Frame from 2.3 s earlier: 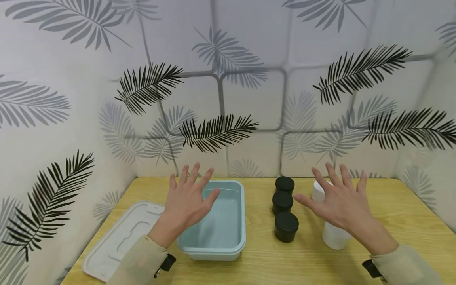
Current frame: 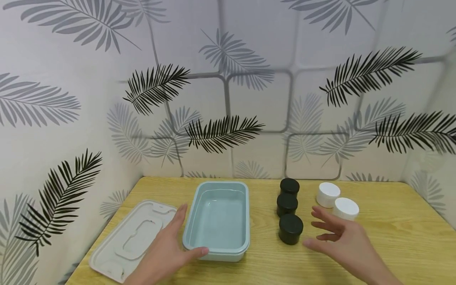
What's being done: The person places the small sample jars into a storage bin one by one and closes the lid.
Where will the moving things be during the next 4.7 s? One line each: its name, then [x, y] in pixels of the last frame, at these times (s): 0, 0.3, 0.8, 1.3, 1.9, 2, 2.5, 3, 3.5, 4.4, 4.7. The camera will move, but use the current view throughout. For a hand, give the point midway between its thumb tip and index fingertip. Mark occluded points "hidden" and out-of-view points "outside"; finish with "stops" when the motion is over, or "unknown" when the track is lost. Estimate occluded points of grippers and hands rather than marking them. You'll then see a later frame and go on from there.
small black jar: [291, 229] [291, 229] [290, 229] [287, 231] [286, 231] [286, 232] [283, 227] [253, 191] [221, 191] [212, 199] [211, 200]
right hand: [301, 215] [292, 215] [287, 218] [285, 220] [283, 219] [283, 219] [280, 215] [253, 182] [222, 183] [212, 190] [212, 191]

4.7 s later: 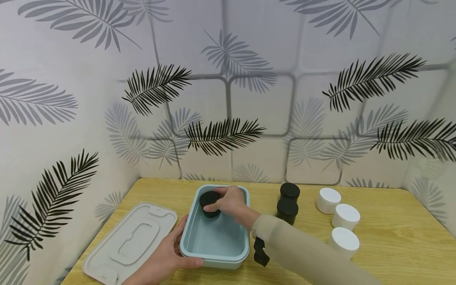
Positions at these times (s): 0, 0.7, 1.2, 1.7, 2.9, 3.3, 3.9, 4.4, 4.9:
small white jar: [344, 242] [344, 242] [344, 242] [344, 242] [343, 244] [340, 243] [308, 221] [247, 208] [215, 213]
right hand: [211, 195] [215, 194] [253, 185] [331, 206] [336, 229] [333, 227] [303, 208] [248, 196] [217, 202]

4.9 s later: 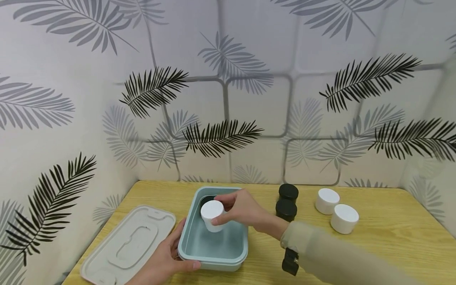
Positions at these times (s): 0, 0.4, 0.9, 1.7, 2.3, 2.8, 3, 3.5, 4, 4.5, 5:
small white jar: [213, 215] [206, 221] [206, 224] stops
right hand: [215, 204] [209, 210] [208, 214] [210, 214] [235, 204] [321, 204] [339, 204] [338, 204] [340, 207] [339, 207] [336, 208]

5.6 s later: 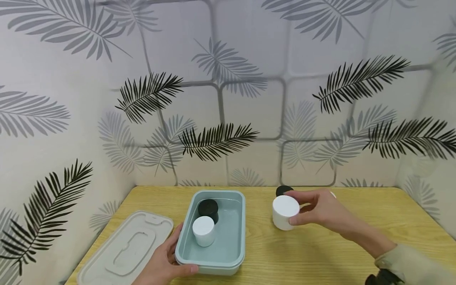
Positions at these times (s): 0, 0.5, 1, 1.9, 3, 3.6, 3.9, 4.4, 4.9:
small white jar: [286, 212] [230, 227] [207, 241] [195, 250] stops
small white jar: [333, 195] [333, 195] [333, 195] [333, 195] [333, 195] [333, 195] [323, 202] stops
right hand: [283, 202] [232, 216] [209, 231] [202, 237] [257, 196] [315, 188] [319, 190] stops

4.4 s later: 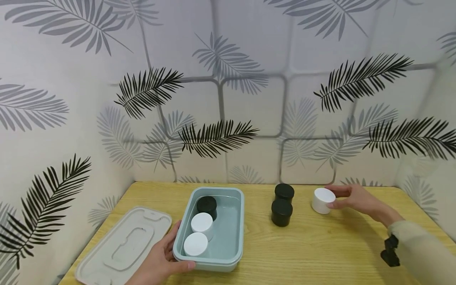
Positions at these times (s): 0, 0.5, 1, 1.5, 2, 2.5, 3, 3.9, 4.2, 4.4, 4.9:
small white jar: [323, 200] [323, 201] [323, 202] [314, 192] [274, 186] [238, 191] [226, 199] [227, 203] [227, 204] [227, 206] [228, 209]
right hand: [319, 191] [318, 191] [317, 191] [309, 182] [272, 177] [239, 182] [229, 190] [228, 195] [229, 196] stops

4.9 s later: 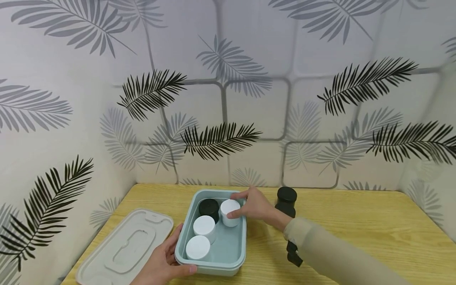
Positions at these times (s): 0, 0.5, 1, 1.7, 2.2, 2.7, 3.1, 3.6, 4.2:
small black jar: [286, 210] [286, 210] [286, 210] [286, 210] [285, 217] [284, 218] [282, 219] [282, 219] [271, 207]
right hand: [230, 202] [231, 201] [264, 186] [288, 205] [284, 207] [280, 207] [279, 207] [278, 207] [268, 194]

